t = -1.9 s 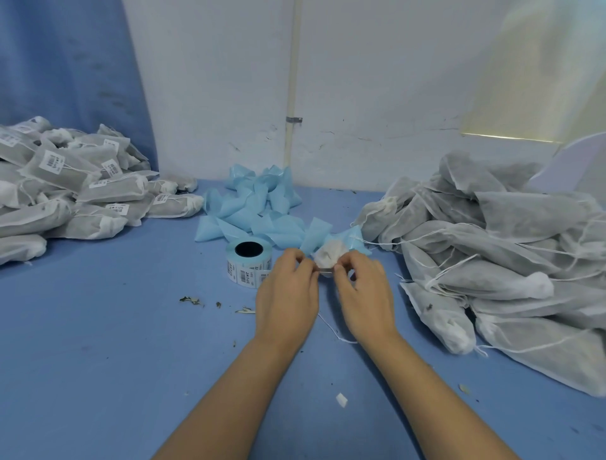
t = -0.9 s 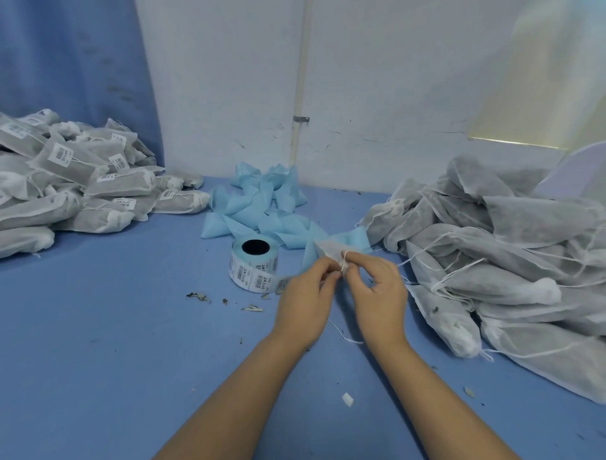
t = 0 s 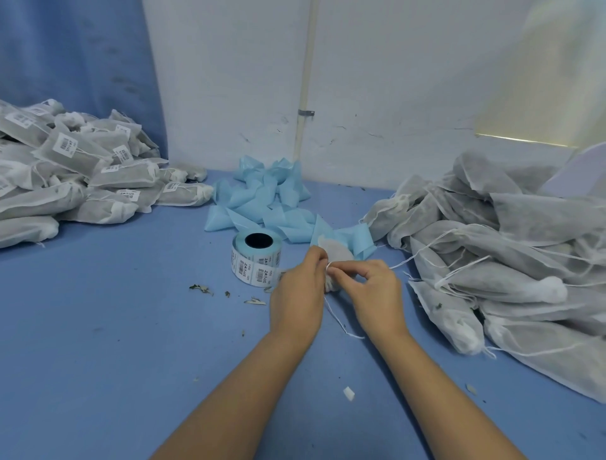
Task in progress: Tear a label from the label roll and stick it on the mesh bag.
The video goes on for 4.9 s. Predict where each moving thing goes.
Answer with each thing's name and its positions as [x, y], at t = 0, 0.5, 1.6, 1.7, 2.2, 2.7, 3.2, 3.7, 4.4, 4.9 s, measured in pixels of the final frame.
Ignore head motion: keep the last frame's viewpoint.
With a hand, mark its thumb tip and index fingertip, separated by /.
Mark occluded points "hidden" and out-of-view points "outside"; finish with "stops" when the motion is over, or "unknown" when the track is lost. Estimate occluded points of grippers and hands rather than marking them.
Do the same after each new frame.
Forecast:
white mesh drawstring bag: [334, 256] [336, 246] [339, 247] [339, 247] [331, 245] [331, 248] [332, 248] [333, 257] [323, 242] [321, 246]
left hand: [324, 256]/[325, 263] [327, 262]/[335, 263] [336, 264]/[344, 268] [336, 264]/[345, 267] [328, 261]/[339, 258] [333, 263]/[342, 262] [336, 272]/[337, 258] [332, 276]/[331, 274] [295, 231]/[301, 218] [283, 247]/[289, 218]
right hand: [330, 268]/[324, 266] [334, 268]/[335, 272] [358, 257]/[358, 259] [363, 255]/[362, 257] [349, 263]/[340, 266] [360, 256]/[366, 255] [364, 249]/[364, 252] [373, 248]/[369, 245] [354, 252]/[361, 253] [338, 255]/[348, 258]

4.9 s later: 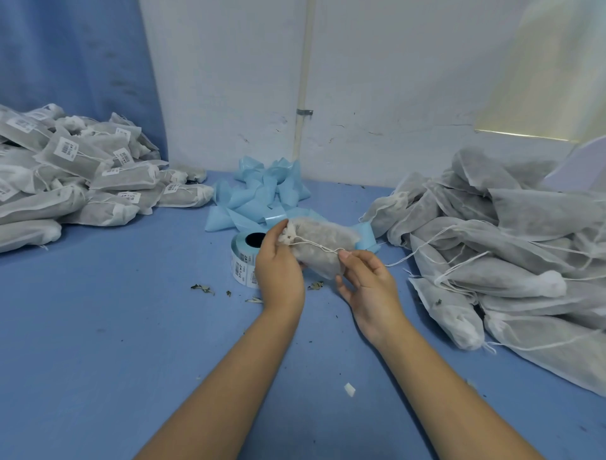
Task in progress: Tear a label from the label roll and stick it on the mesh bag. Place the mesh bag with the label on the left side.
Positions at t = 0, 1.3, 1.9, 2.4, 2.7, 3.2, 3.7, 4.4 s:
white mesh drawstring bag: [320, 245] [306, 229] [293, 283] [288, 281] [293, 282] [298, 288] [298, 289] [293, 275]
roll of barcode labels: [247, 256] [247, 256] [247, 256] [247, 256] [255, 247] stops
white barcode label: hidden hidden hidden [317, 269] [326, 267] [324, 268] [323, 268] [339, 252]
left hand: [282, 246]/[288, 217] [307, 219]/[292, 207] [274, 274]/[270, 272] [273, 268]/[281, 274] [278, 272]/[293, 281] [290, 286]/[290, 286] [291, 286]/[294, 284] [287, 269]/[297, 241]
right hand: [338, 253]/[347, 256] [317, 285]/[325, 263] [300, 282]/[299, 283] [337, 262]/[335, 268] [345, 259]/[341, 262] [319, 272]/[315, 251] [325, 264]/[321, 263] [354, 250]/[353, 245]

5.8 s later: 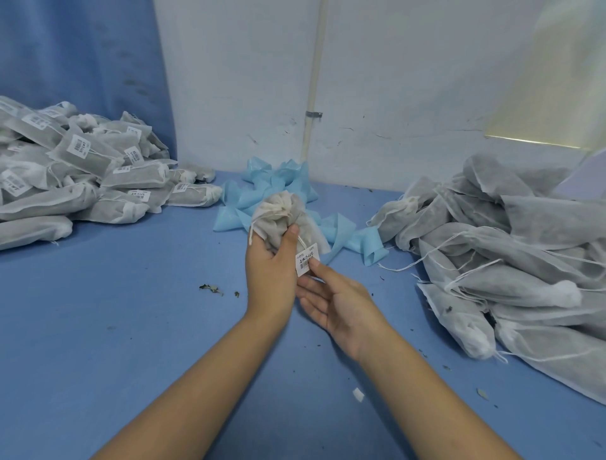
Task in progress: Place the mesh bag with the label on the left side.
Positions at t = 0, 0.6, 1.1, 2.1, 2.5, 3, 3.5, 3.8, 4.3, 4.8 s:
white mesh drawstring bag: [292, 230] [323, 224] [324, 226] [145, 221] stops
white mesh drawstring bag: [518, 252] [518, 252] [518, 252] [518, 252] [518, 252] [503, 257] [380, 276] [377, 271] [371, 261] [377, 250]
white barcode label: [307, 260] [328, 256] [330, 248] [134, 227] stops
left hand: [293, 224]/[288, 214] [332, 233]/[322, 225] [326, 238]/[330, 243] [322, 247]/[311, 212] [325, 266]/[338, 241] [319, 269]/[333, 256] [323, 261]/[329, 268] [330, 260]/[328, 283] [330, 263]/[339, 260] [328, 283]/[345, 263]
right hand: [306, 260]/[298, 265] [327, 249]/[328, 241] [340, 242]/[338, 239] [370, 262]/[378, 246] [401, 263]/[415, 248] [384, 255]/[380, 247] [311, 301]/[303, 302] [319, 303]/[322, 307] [343, 276]/[341, 295] [337, 269]/[335, 270]

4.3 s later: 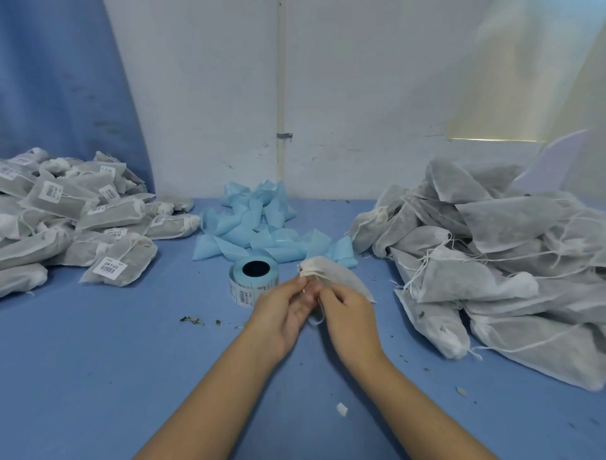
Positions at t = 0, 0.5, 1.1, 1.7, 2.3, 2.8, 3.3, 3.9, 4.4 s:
white mesh drawstring bag: [337, 277] [342, 265] [341, 262] [335, 258] [342, 273] [338, 279] [341, 275] [342, 273] [337, 277]
left hand: [306, 280]/[314, 277] [308, 300]/[321, 279] [311, 289]/[315, 293] [324, 291]/[331, 264] [330, 295]/[338, 296] [310, 277]/[316, 287] [314, 284]/[319, 288] [326, 287]/[332, 292] [327, 290]/[331, 292]
right hand: [320, 292]/[319, 311] [313, 285]/[311, 287] [337, 278]/[331, 279] [340, 302]/[326, 281] [342, 288]/[331, 271] [322, 292]/[320, 288] [323, 301]/[326, 303] [340, 285]/[338, 288] [354, 279]/[354, 278]

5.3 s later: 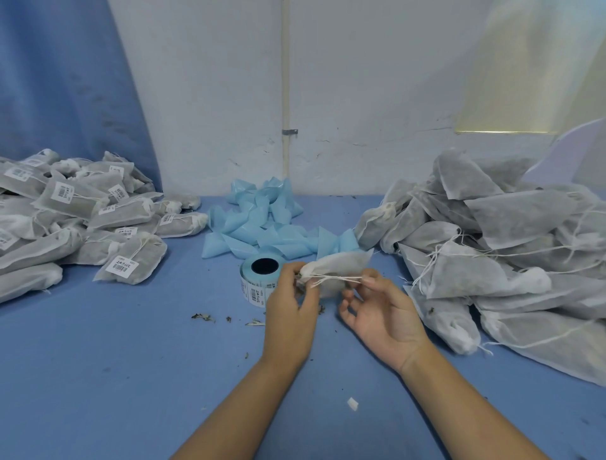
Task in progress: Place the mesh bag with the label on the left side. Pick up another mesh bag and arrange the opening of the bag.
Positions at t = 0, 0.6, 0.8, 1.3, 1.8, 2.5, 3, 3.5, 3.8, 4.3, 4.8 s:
white mesh drawstring bag: [335, 270] [330, 278] [329, 275] [316, 272] [312, 264] [293, 313] [306, 324] [306, 323] [306, 324] [307, 322] [303, 311]
white barcode label: hidden hidden hidden hidden hidden hidden hidden hidden hidden [340, 290] [350, 267]
left hand: [313, 276]/[317, 272] [297, 278]/[306, 242] [320, 293]/[290, 236] [319, 270]/[271, 241] [310, 258]/[308, 253] [277, 288]/[289, 300] [305, 310]/[319, 292] [300, 308]/[315, 302] [300, 308]/[312, 303] [298, 302]/[318, 294] [296, 288]/[308, 265]
right hand: [356, 280]/[369, 279] [341, 284]/[348, 284] [342, 282]/[349, 283] [331, 291]/[340, 293] [321, 300]/[324, 301] [322, 309]/[319, 289] [330, 291]/[319, 271] [338, 293]/[337, 265] [330, 296]/[327, 283] [346, 290]/[340, 283] [359, 280]/[357, 273]

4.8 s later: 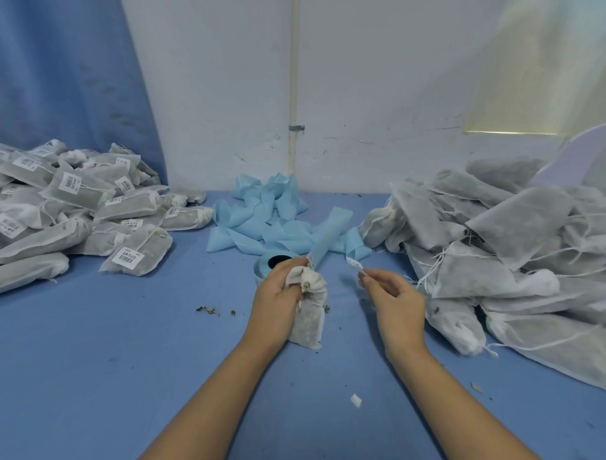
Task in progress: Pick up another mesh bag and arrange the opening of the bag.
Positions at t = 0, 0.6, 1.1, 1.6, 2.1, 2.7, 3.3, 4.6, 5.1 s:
white mesh drawstring bag: [308, 306] [308, 276] [302, 264] [304, 256] [310, 264] [335, 254] [215, 168] [150, 212] [150, 212]
white mesh drawstring bag: [419, 214] [419, 214] [419, 214] [419, 214] [419, 214] [419, 214] [419, 214] [361, 273] [358, 271]
white barcode label: [355, 265] [346, 277] [354, 266] [318, 282] [311, 288] [332, 271] hidden [140, 209] [140, 209]
left hand: [301, 283]/[313, 261] [300, 264]/[295, 242] [300, 246]/[290, 236] [304, 244]/[295, 237] [306, 243]/[306, 247] [330, 262]/[338, 269] [286, 230]/[282, 217] [330, 282]/[331, 289] [331, 297]/[345, 277]
right hand: [364, 278]/[363, 271] [350, 276]/[350, 267] [357, 266]/[358, 266] [319, 283]/[316, 284] [312, 285]/[323, 276] [343, 263]/[339, 260] [341, 270]/[366, 252] [350, 291]/[349, 271] [338, 286]/[329, 292]

